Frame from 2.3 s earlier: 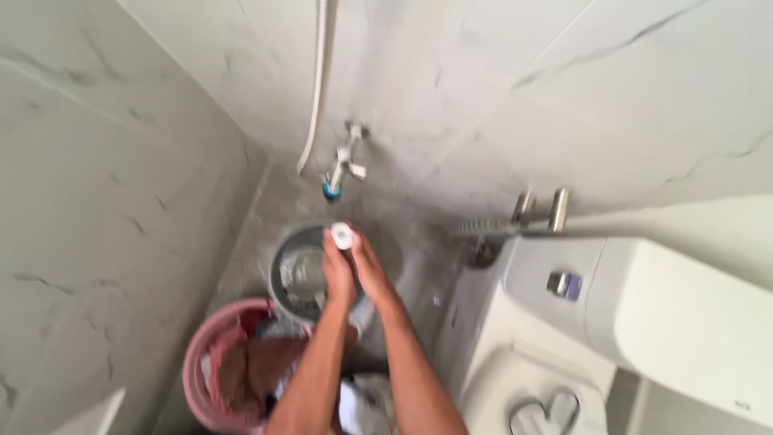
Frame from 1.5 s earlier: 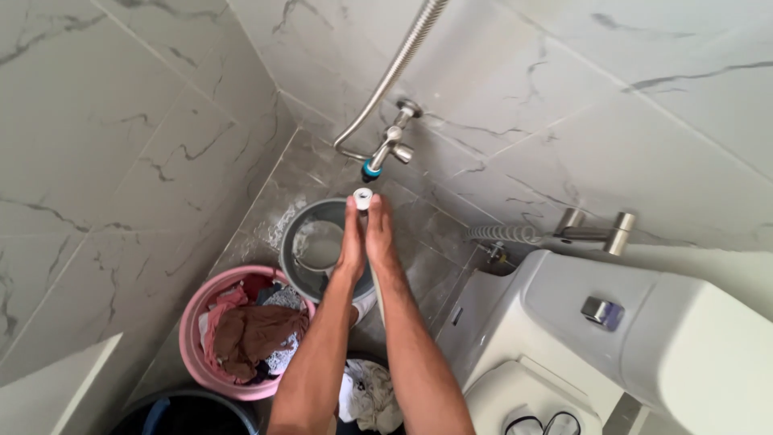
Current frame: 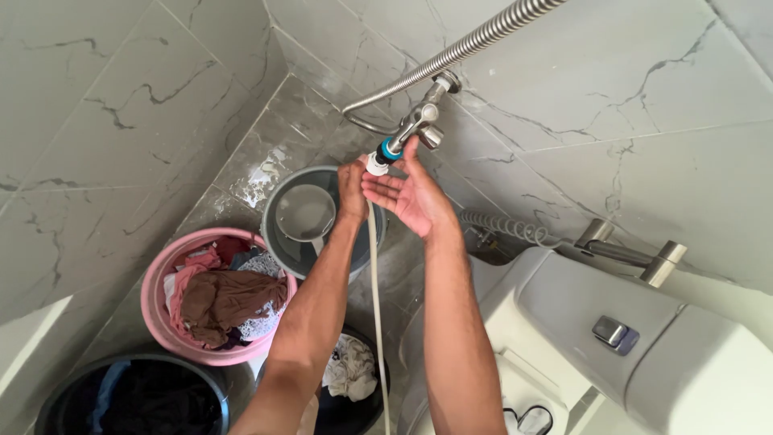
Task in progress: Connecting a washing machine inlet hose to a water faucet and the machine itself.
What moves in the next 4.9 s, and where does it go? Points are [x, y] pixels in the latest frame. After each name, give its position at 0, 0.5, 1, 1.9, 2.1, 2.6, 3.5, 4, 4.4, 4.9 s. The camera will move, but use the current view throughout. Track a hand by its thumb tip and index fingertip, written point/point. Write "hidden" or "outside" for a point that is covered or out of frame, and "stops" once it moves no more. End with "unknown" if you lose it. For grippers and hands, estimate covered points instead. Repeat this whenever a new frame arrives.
white inlet hose with connectors: [373, 260] [385, 255] [385, 251] [374, 238] [371, 240] [383, 174] stops
left hand: [362, 159]/[375, 169] [360, 163]/[376, 161] [360, 157]/[373, 167] [367, 172]/[372, 157] [368, 173]/[375, 158] [372, 171]/[377, 159] [379, 169]/[377, 155] [369, 168]/[380, 156] stops
right hand: [419, 143]/[380, 161] [406, 146]/[379, 157] [406, 150]/[382, 158] [383, 183]/[384, 169] [381, 175]/[390, 162] [386, 182]/[395, 170] [393, 175]/[395, 164] [389, 175]/[397, 164] [387, 178]/[397, 176] [391, 176]/[399, 177]

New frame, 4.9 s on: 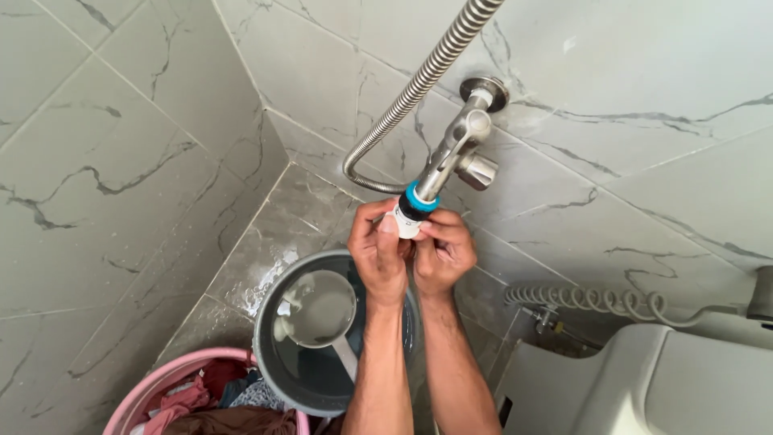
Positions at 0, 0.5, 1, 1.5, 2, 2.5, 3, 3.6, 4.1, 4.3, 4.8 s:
white inlet hose with connectors: [407, 225] [408, 228] [398, 281] [403, 225] [402, 229] [409, 230] [404, 224] [405, 225] [405, 226] [412, 223] [387, 350]
left hand: [387, 221]/[393, 206] [384, 211]/[398, 213] [399, 230]/[404, 203] [406, 233]/[387, 200] [392, 233]/[399, 203] [407, 238]/[395, 206] [400, 237]/[392, 213] [406, 234]/[387, 213] [403, 233]/[386, 211] [411, 232]/[391, 210] [372, 243]/[381, 215]
right hand: [417, 228]/[428, 229] [419, 231]/[428, 232] [417, 232]/[430, 220] [419, 230]/[424, 220] [424, 228]/[427, 225] [420, 232]/[415, 216] [408, 240]/[395, 216] [406, 238]/[394, 224] [409, 228]/[396, 222] [417, 238]/[402, 236] [378, 239]/[414, 202]

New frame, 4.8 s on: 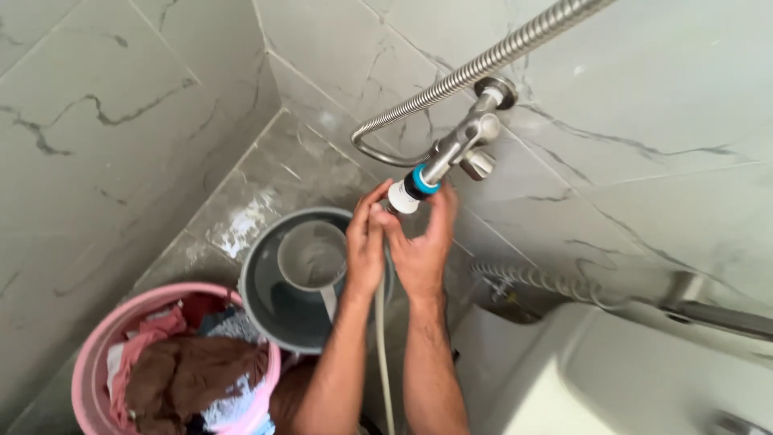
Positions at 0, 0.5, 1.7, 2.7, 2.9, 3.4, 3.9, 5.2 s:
white inlet hose with connectors: [380, 302] [399, 179] [350, 299] [404, 189] [402, 185] [346, 282] [402, 190] [317, 289]
left hand: [378, 209]/[387, 184] [439, 160]/[389, 185] [426, 157]/[395, 175] [387, 175]/[397, 204] [386, 171]/[397, 196] [389, 173]/[390, 190] [392, 184]/[397, 202] [358, 180]/[367, 172]
right hand: [385, 207]/[422, 178] [457, 154]/[416, 173] [412, 177]/[405, 192] [399, 159]/[402, 189] [399, 150]/[404, 185] [417, 191]/[386, 187] [413, 173]/[383, 170] [408, 142]/[394, 180]

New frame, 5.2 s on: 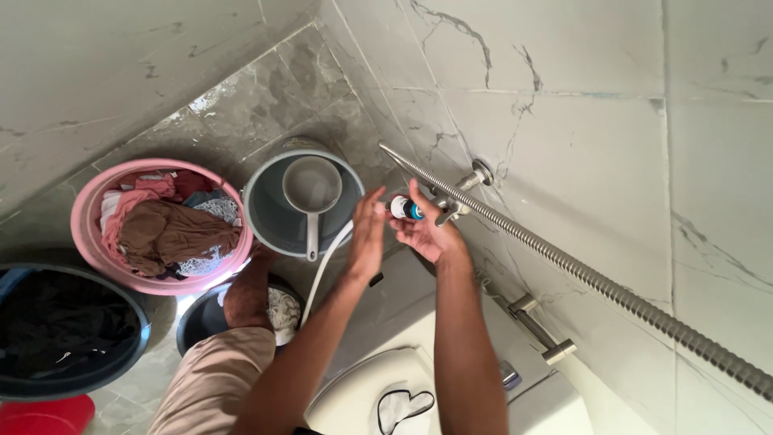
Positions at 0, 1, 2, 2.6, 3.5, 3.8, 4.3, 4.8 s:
white inlet hose with connectors: [326, 260] [335, 272] outside outside stops
left hand: [376, 206]/[381, 189] [390, 220]/[398, 203] outside outside outside outside outside outside
right hand: [416, 185]/[396, 199] [421, 225]/[420, 206] outside outside outside outside outside outside

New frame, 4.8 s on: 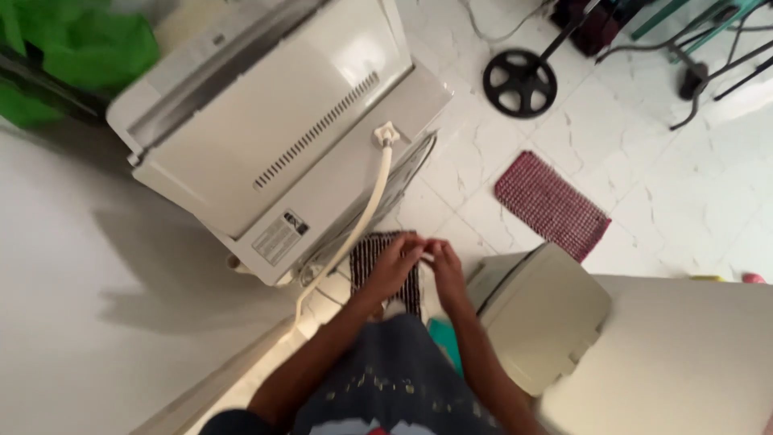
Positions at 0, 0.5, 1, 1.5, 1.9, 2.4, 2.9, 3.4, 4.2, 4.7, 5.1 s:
white inlet hose with connectors: [359, 227] [359, 227] [380, 188] [390, 179] stops
folding washing machine lid: [272, 115] [272, 115] [272, 115] [272, 115] [272, 115] [272, 115] [272, 115] [272, 115] [309, 94] [296, 93] [266, 49]
left hand: [418, 246]/[423, 241] [450, 198]/[454, 194] [380, 135]/[377, 125] [365, 142]/[360, 136] [323, 152]/[305, 145] [340, 126]/[313, 133] [399, 13]/[370, 25] outside outside outside outside
right hand: [437, 245]/[422, 244] [463, 202]/[452, 201] [399, 143]/[377, 123] [397, 140]/[377, 126] [406, 127]/[381, 109] outside outside outside [278, 57]/[270, 62] [292, 83]/[293, 90] [247, 10]/[238, 28]

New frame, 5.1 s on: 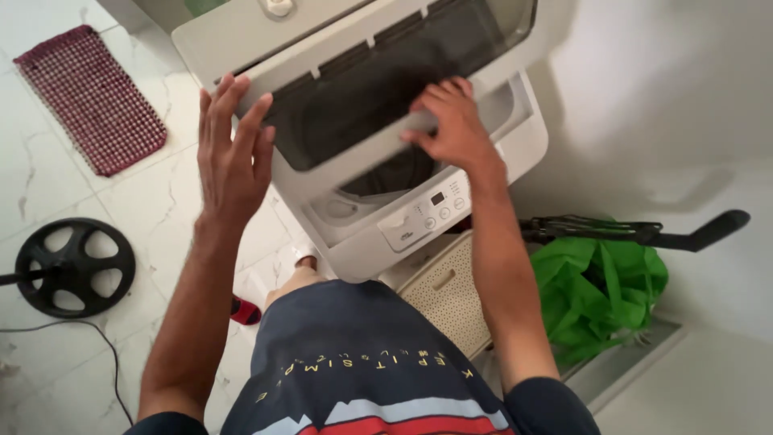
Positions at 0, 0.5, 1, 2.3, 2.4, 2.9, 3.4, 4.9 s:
folding washing machine lid: [393, 85] [367, 108] [382, 89] stops
gray corrugated drain hose: hidden hidden hidden hidden hidden outside outside [438, 30]
left hand: [269, 127]/[269, 99] [322, 178]/[319, 150] [244, 163]/[253, 146] outside outside outside outside [414, 28]/[418, 42]
right hand: [403, 139]/[417, 115] [403, 182]/[422, 167] [373, 111]/[381, 119] outside outside outside outside outside/[380, 5]

